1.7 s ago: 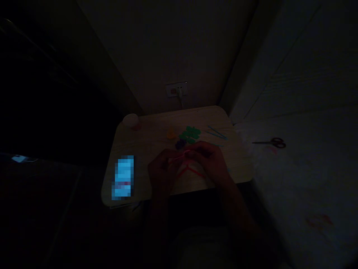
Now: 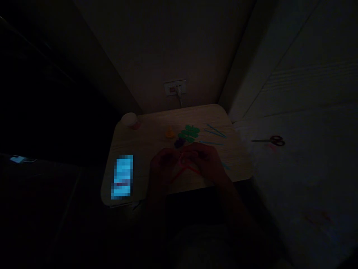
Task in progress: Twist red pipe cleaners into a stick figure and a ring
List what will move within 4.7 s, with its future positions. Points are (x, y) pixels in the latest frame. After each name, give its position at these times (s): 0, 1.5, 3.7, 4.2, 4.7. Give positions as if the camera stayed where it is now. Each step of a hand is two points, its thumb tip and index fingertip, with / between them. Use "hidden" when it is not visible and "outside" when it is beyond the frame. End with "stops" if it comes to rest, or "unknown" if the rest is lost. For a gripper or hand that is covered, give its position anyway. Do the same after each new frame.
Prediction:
red pipe cleaner: (182, 155) (183, 160) hidden (198, 164) (185, 154)
left hand: (180, 153)/(178, 157) (180, 154)/(184, 160) (197, 151)/(199, 138) (214, 167)/(210, 149) (181, 153)/(185, 143)
right hand: (183, 154)/(181, 155) (187, 153)/(182, 156) (204, 143)/(196, 118) (214, 131)/(209, 118) (184, 158)/(185, 154)

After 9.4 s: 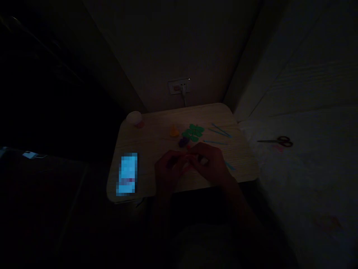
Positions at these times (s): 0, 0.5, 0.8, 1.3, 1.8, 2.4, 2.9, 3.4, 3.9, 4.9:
right hand: (187, 157)/(185, 157) (187, 157)/(186, 158) (188, 156)/(186, 157) (190, 154)/(188, 154) (188, 157)/(186, 159) (190, 154)/(190, 155) (190, 153)/(194, 157) (188, 154)/(193, 157) (185, 157)/(187, 156) (183, 158)/(183, 154)

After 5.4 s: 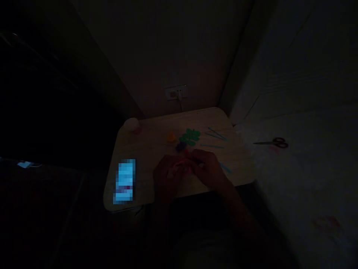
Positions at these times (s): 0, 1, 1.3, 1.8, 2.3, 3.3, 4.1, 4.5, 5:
left hand: (184, 164)/(185, 162) (180, 163)/(178, 164) (182, 164)/(182, 161) (180, 163)/(179, 162) (183, 164)/(179, 168) (182, 164)/(180, 164) (182, 162)/(179, 166) (183, 163)/(179, 165) (184, 167)/(183, 169)

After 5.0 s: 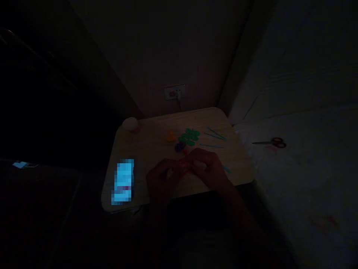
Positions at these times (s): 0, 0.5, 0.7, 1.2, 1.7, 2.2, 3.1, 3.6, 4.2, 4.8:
left hand: (183, 167)/(182, 168) (183, 163)/(177, 161) (183, 164)/(177, 165) (180, 162)/(179, 160) (181, 164)/(182, 164) (179, 162)/(175, 161) (179, 164)/(179, 164) stops
right hand: (183, 165)/(181, 166) (184, 161)/(183, 159) (182, 164)/(181, 162) (183, 162)/(183, 157) (185, 162)/(182, 163) (187, 159)/(185, 159) (186, 160)/(184, 162) (183, 163)/(182, 166) (183, 161)/(184, 160) (183, 160)/(182, 162)

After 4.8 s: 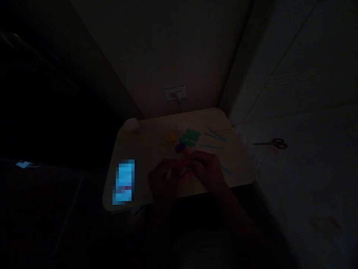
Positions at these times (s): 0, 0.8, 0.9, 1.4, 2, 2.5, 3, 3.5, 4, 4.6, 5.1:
left hand: (181, 165)/(182, 166) (180, 165)/(182, 166) (181, 165)/(182, 165) (178, 165)/(178, 161) (181, 169)/(183, 170) (180, 167)/(178, 166) (183, 169)/(183, 173) (183, 167)/(181, 168) (178, 163)/(174, 164) (181, 167)/(179, 166) (182, 166)/(180, 166)

